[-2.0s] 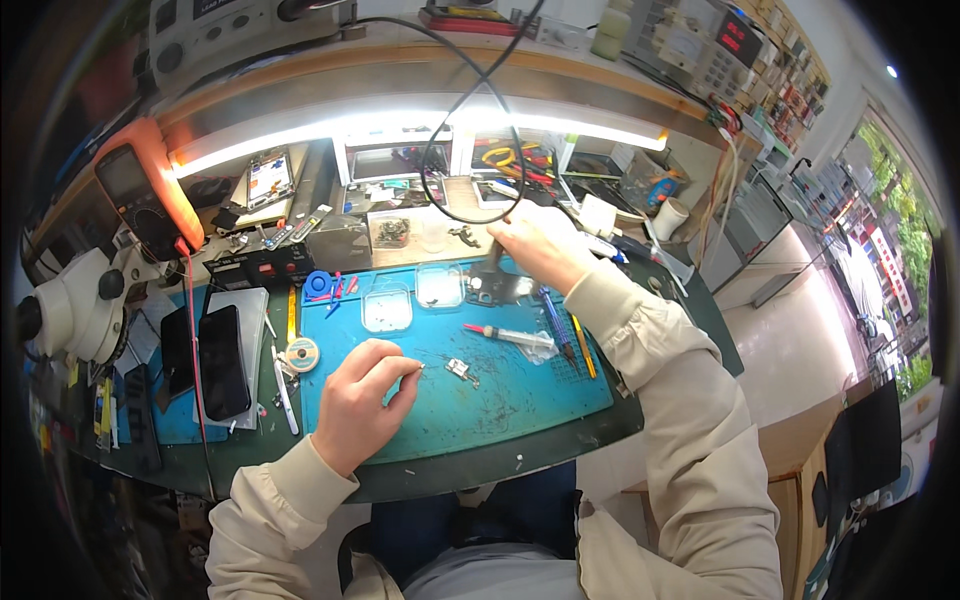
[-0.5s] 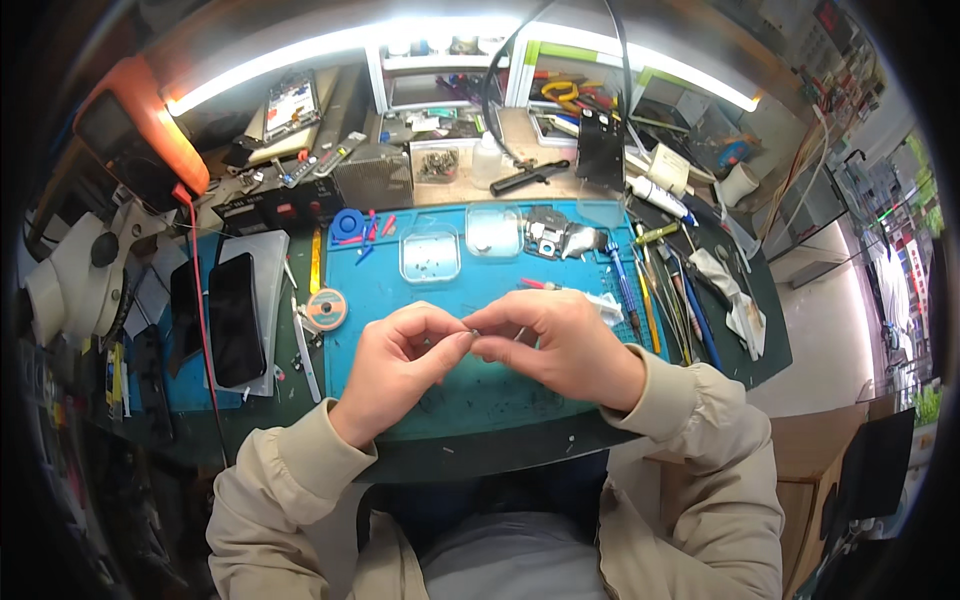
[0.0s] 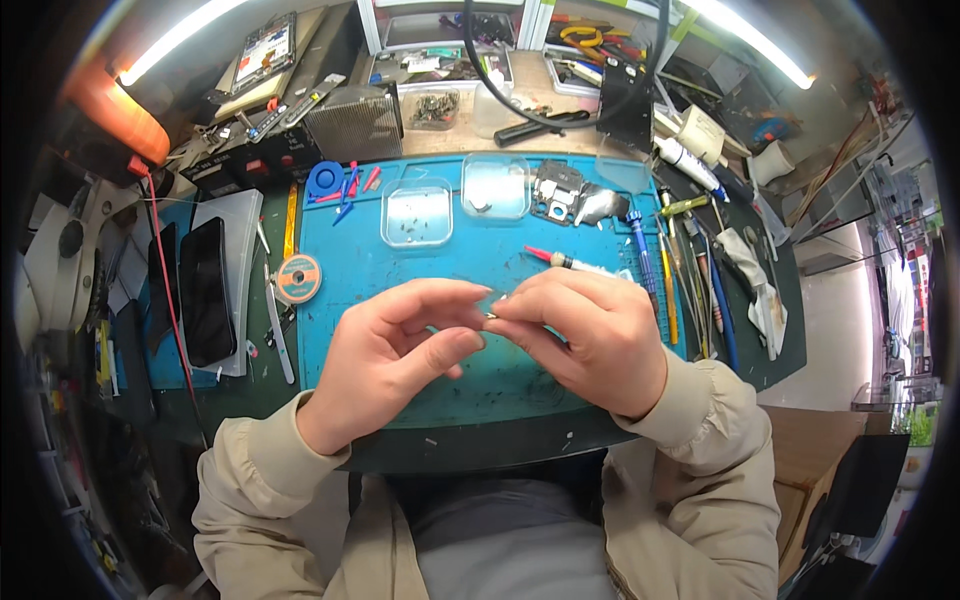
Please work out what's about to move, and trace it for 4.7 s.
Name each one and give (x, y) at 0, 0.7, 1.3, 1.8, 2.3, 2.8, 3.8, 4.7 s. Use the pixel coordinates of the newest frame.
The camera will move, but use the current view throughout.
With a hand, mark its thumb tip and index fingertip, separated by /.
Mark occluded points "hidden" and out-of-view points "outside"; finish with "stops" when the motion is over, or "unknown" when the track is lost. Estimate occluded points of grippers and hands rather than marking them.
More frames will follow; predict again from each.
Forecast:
syringe with pink tip: (573, 265) (573, 265) (573, 265) (573, 265) (587, 318) (554, 348) (549, 358) (544, 358)
tiny metal connector: (490, 315) hidden hidden (460, 352) (466, 356) (472, 362) stops
left hand: (465, 326)/(482, 303) (454, 351)/(468, 331) (455, 365)/(456, 353) (443, 340)/(450, 329) (434, 418)/(452, 363) (437, 421)/(456, 367) stops
right hand: (501, 324)/(521, 315) (479, 351)/(486, 339) (735, 286)/(734, 277) (655, 312)/(661, 284) (605, 343)/(594, 307) (581, 374)/(570, 341) (584, 349)/(573, 330) (583, 348)/(569, 332)

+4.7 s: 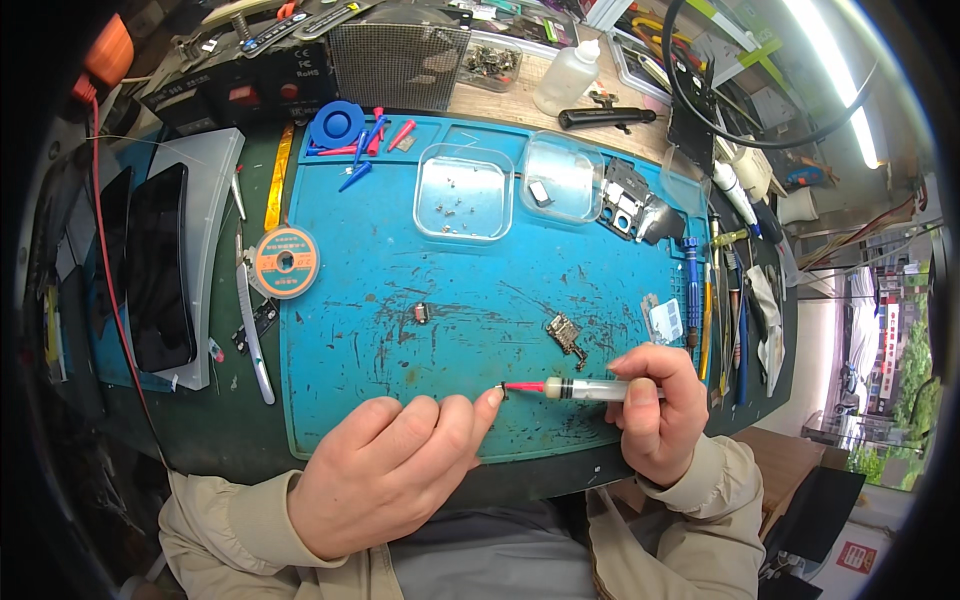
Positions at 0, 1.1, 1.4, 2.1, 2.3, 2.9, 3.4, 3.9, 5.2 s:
syringe with pink tip: (583, 388) (584, 394) (583, 395) (583, 398) (586, 390) (584, 389) (586, 390) (583, 395) (692, 297)
left hand: (451, 445)/(484, 399) (446, 444)/(484, 400) (444, 444)/(485, 400) (442, 443)/(483, 399) (442, 444)/(483, 399) (442, 444)/(484, 399) (442, 443)/(483, 400) (442, 442)/(486, 399) (446, 415)/(483, 373)
right hand: (624, 381)/(613, 363) (623, 384)/(614, 373) (622, 385)/(614, 374) (623, 386)/(614, 376) (625, 381)/(618, 369) (622, 381)/(616, 369) (624, 381)/(619, 369) (621, 384)/(616, 375) (719, 350)/(744, 328)

